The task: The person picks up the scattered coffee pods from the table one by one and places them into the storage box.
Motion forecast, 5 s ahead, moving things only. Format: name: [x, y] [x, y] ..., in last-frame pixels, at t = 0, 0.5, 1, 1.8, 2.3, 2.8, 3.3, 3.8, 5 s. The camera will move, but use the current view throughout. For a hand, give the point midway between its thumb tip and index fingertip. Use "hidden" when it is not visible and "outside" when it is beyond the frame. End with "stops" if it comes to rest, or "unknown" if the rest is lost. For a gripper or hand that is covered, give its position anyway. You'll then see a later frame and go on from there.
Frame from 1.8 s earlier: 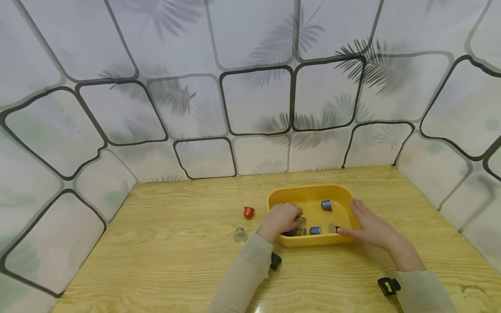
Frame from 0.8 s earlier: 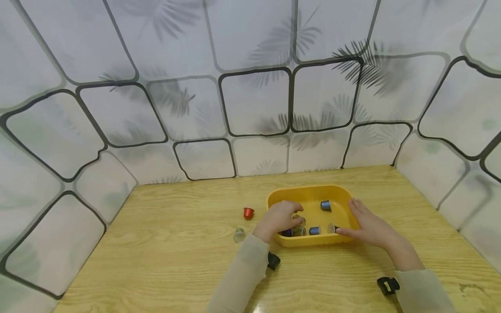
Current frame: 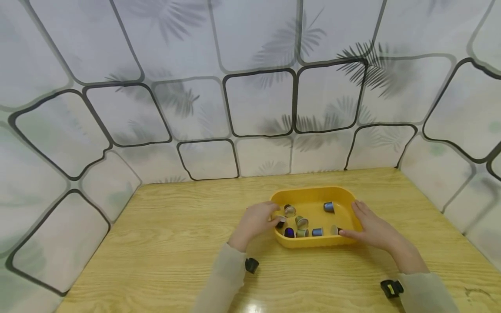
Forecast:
green coffee pod: [242, 236] [242, 236] [242, 236] [242, 236] [242, 236] [242, 236] [242, 236] [243, 232] [241, 220]
left hand: [280, 215] [260, 216] [252, 218] [244, 223] [245, 226] [246, 228] [246, 234] [244, 237] [246, 225]

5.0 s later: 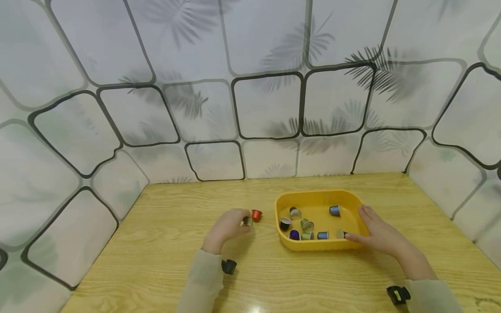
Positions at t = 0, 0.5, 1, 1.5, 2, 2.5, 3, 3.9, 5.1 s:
green coffee pod: [247, 221] [249, 217] [260, 214] [272, 210] [286, 207] [295, 210] [304, 210] [320, 211] [328, 215]
left hand: [251, 226] [253, 220] [264, 215] [276, 211] [289, 209] [299, 212] [307, 212] [324, 214] [331, 221]

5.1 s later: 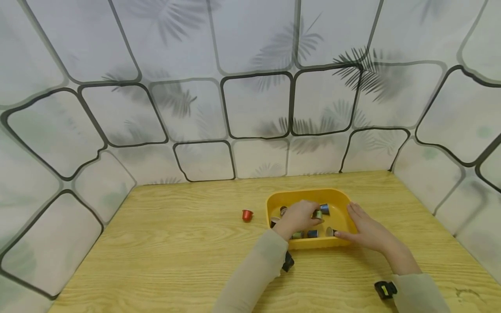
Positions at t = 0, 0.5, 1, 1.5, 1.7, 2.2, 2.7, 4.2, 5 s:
green coffee pod: [318, 214] [317, 218] [316, 220] [316, 222] stops
left hand: [321, 219] [319, 222] [318, 224] [318, 226] [317, 226] [317, 227] [316, 227] [319, 224] [308, 210]

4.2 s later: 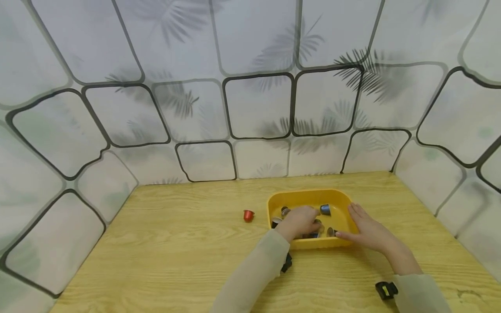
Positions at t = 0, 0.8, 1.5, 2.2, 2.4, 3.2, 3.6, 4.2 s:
left hand: [320, 224] [308, 210] [280, 203] [264, 204] [262, 205] [257, 211] [255, 213] [251, 216]

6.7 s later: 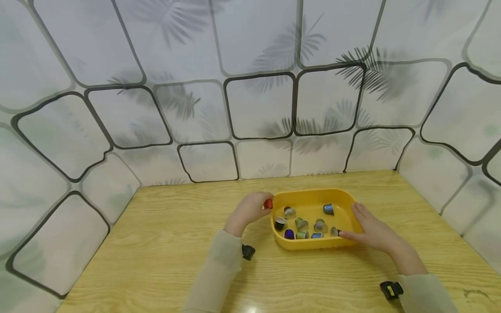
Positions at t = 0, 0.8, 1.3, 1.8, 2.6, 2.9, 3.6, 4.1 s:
red coffee pod: [268, 203] [293, 204] [301, 202] [307, 194] [313, 173] [317, 180] [315, 197] [313, 206]
left hand: [272, 207] [297, 209] [305, 207] [313, 197] [318, 176] [322, 183] [317, 202] [311, 210]

